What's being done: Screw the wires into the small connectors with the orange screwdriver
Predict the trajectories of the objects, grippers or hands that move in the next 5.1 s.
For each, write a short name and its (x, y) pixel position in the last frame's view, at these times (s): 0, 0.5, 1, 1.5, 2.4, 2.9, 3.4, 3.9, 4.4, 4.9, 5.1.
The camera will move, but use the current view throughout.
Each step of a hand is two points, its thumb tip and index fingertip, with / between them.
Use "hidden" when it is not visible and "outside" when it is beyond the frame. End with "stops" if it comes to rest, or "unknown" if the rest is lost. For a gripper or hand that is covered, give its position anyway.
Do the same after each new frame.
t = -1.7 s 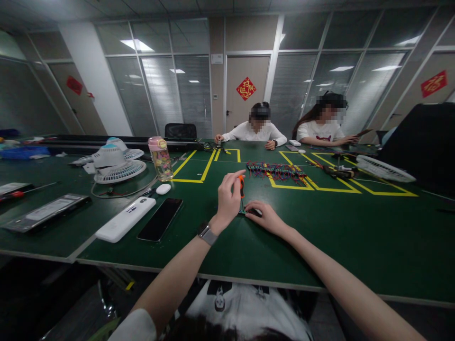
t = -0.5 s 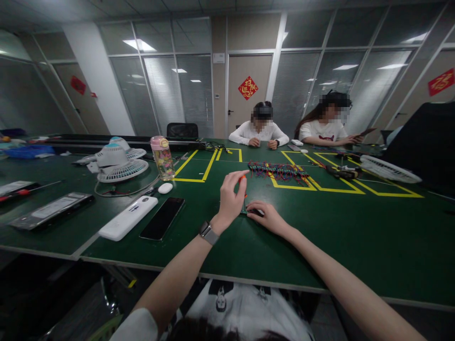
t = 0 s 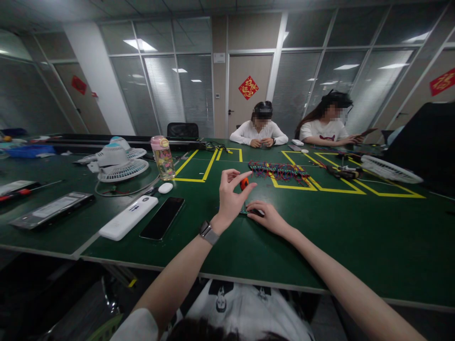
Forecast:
orange screwdriver: (245, 189) (244, 190) (245, 189) (244, 189) (243, 188) (246, 189) (246, 188) (245, 189) (248, 189) (253, 189) (259, 188)
left hand: (253, 183)/(251, 173) (250, 181)/(250, 172) (251, 182)/(250, 172) (251, 183)/(249, 171) (245, 179)/(247, 170) (248, 179)/(253, 170) (246, 179)/(252, 167) (247, 179)/(251, 165) (250, 181)/(256, 170) (260, 181)/(269, 176) (272, 186)/(271, 183)

